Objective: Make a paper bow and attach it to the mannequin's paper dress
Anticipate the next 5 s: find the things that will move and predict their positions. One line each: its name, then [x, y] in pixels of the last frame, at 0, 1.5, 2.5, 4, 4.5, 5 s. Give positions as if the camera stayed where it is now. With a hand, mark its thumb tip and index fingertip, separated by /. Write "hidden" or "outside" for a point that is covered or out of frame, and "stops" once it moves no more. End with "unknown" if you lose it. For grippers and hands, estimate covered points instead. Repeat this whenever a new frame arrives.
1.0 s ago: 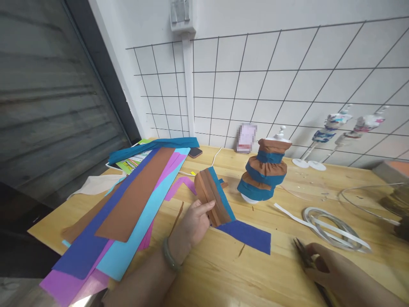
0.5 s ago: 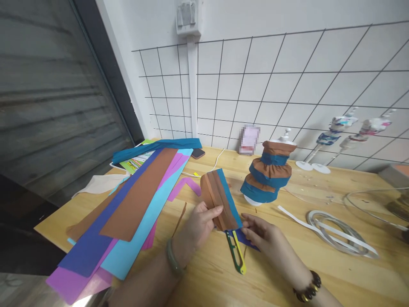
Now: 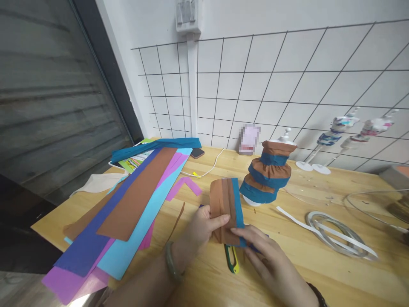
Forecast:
brown and teal striped paper piece: [227, 211] [238, 211] [236, 211] [235, 216] stops
left hand: [232, 217]/[233, 209] [245, 244]/[245, 238] [240, 236]/[238, 237] [240, 228]/[232, 228] [242, 232]/[234, 228] [241, 235]/[235, 218]
right hand: [247, 247]/[232, 232] [245, 240]/[242, 237] [245, 235]/[243, 235] [244, 229]/[244, 231] [244, 229]/[244, 231] [243, 230]/[245, 227]

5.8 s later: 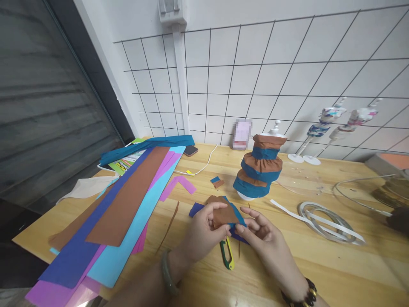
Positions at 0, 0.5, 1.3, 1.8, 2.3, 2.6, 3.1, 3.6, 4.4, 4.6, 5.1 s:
left hand: [230, 228]/[227, 208] [232, 229]/[226, 206] [233, 225]/[224, 226] [231, 230]/[223, 220] [228, 230]/[232, 224] [229, 228]/[234, 226] [229, 228]/[233, 227] stops
right hand: [239, 226]/[241, 210] [239, 223]/[244, 208] [241, 224]/[244, 208] [240, 224]/[243, 208] [237, 232]/[234, 220] [236, 231]/[232, 225] [237, 231]/[234, 220] [238, 233]/[234, 224] [238, 230]/[235, 227] stops

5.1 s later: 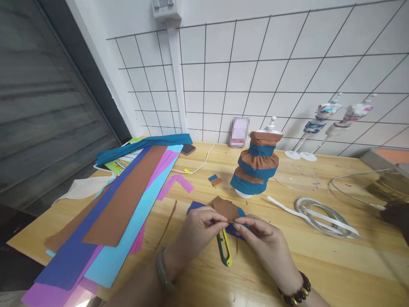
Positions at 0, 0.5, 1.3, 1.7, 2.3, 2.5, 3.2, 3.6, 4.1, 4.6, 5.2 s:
left hand: [226, 223]/[228, 225] [231, 229]/[232, 225] [229, 228]/[231, 227] [230, 227]/[229, 225] [233, 226]/[226, 226] [231, 226]/[225, 223] [229, 220]/[221, 207] [226, 219]/[219, 208] [222, 211]/[218, 206] [229, 228]/[228, 205] [228, 226]/[232, 221]
right hand: [237, 227]/[234, 225] [234, 228]/[231, 226] [235, 228]/[233, 225] [235, 227]/[234, 225] [236, 225]/[238, 224] [236, 225]/[239, 220] [237, 221]/[238, 211] [239, 219]/[235, 206] [236, 221]/[236, 207] [233, 227]/[235, 220] [235, 230]/[232, 221]

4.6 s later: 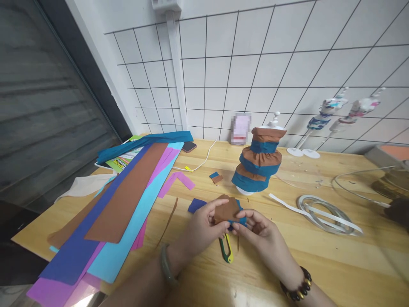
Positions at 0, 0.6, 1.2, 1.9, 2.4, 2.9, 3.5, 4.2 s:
left hand: [231, 225]/[229, 202] [229, 223]/[233, 218] [229, 222]/[232, 220] [231, 224]/[234, 226] [230, 222]/[232, 224] [228, 222]/[230, 221] stops

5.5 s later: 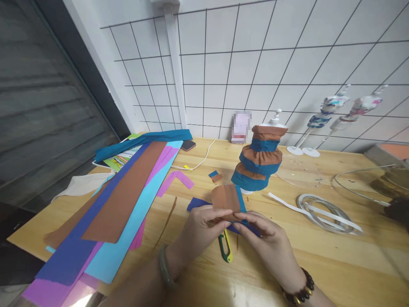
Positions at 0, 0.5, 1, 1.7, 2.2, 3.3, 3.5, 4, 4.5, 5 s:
brown and teal striped paper piece: [228, 203] [230, 202] [229, 208] [229, 213] [226, 208] [230, 203] [230, 203] [230, 206] [228, 208] [232, 208]
left hand: [226, 224]/[232, 213] [227, 222]/[234, 218] [226, 221]/[228, 219] [231, 226]/[234, 219] [229, 223]/[230, 224] [229, 223]/[227, 222] [229, 222]/[225, 222] [228, 222]/[222, 212] [227, 223]/[224, 208] [229, 225]/[229, 220]
right hand: [237, 225]/[234, 218] [238, 225]/[231, 217] [240, 225]/[233, 221] [238, 227]/[234, 222] [238, 226]/[237, 219] [238, 225]/[237, 222] [238, 224]/[238, 222] [239, 222]/[244, 219] [237, 223]/[245, 221] [238, 224]/[236, 222]

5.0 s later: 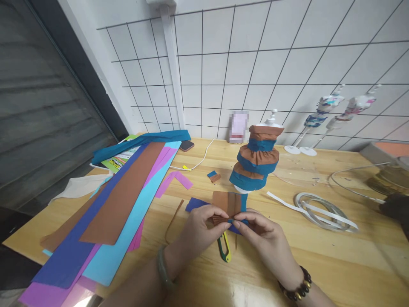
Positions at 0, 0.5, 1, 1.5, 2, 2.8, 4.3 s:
right hand: [236, 224]/[234, 222] [237, 224]/[233, 213] [238, 224]/[230, 217] [235, 226]/[231, 221] [235, 226]/[233, 222] [238, 223]/[238, 221] [235, 225]/[236, 225]

